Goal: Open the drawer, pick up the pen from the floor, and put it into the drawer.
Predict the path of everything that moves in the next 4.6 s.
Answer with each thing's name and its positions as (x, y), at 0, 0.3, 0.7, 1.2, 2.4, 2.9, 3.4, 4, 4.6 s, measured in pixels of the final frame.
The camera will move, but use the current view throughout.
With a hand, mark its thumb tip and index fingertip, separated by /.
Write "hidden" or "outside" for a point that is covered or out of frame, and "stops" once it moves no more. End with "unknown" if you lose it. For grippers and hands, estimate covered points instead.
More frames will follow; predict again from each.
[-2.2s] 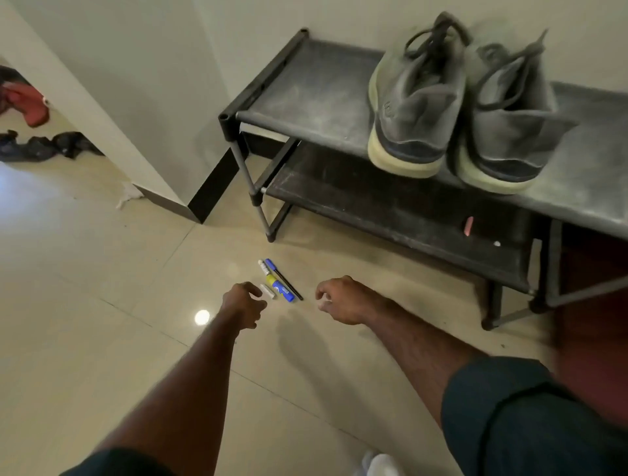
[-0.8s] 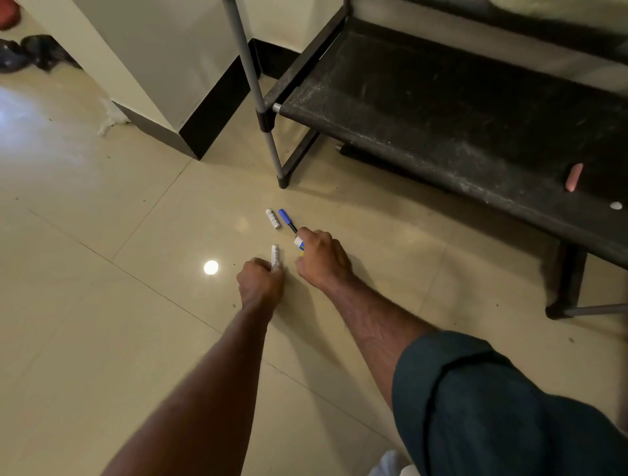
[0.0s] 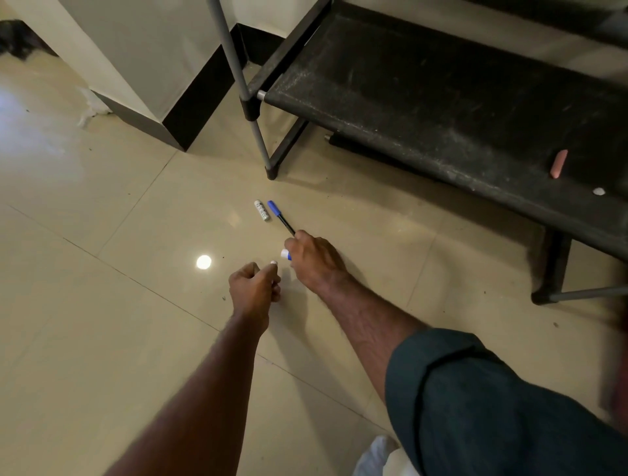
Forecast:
blue glue stick with yellow cap: (287, 255) (380, 238) hidden hidden hidden hidden hidden hidden hidden
small white marker: (273, 265) (358, 256) outside hidden hidden hidden hidden hidden hidden
left hand: (276, 269)/(263, 283) (363, 270)/(360, 272) outside unknown
right hand: (292, 253)/(294, 246) (358, 237)/(362, 233) outside unknown

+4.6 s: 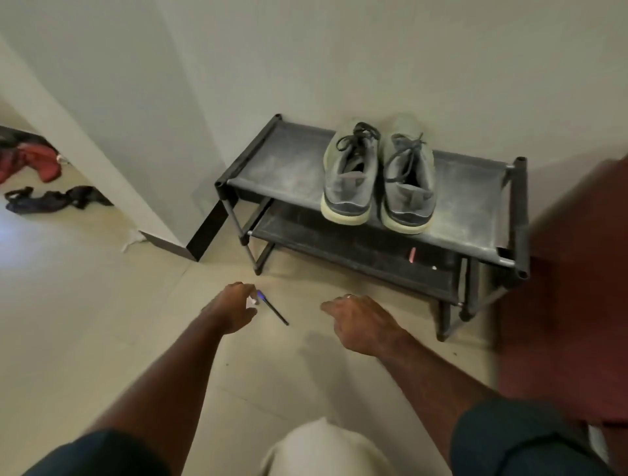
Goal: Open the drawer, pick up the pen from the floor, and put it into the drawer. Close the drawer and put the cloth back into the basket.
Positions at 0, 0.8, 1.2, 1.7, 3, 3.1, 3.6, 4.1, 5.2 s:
black pen with blue cap: (273, 308) (272, 309) (290, 323) (322, 326) outside outside outside hidden hidden
small white marker: (254, 299) (254, 299) (271, 324) hidden outside outside outside hidden hidden
left hand: (253, 311)/(254, 299) (258, 320)/(258, 307) (262, 337)/(260, 337) (277, 333)/(280, 325) outside outside outside outside outside
right hand: (337, 317)/(323, 311) (289, 327)/(285, 326) (311, 345)/(303, 342) (339, 336)/(333, 329) outside outside outside outside outside

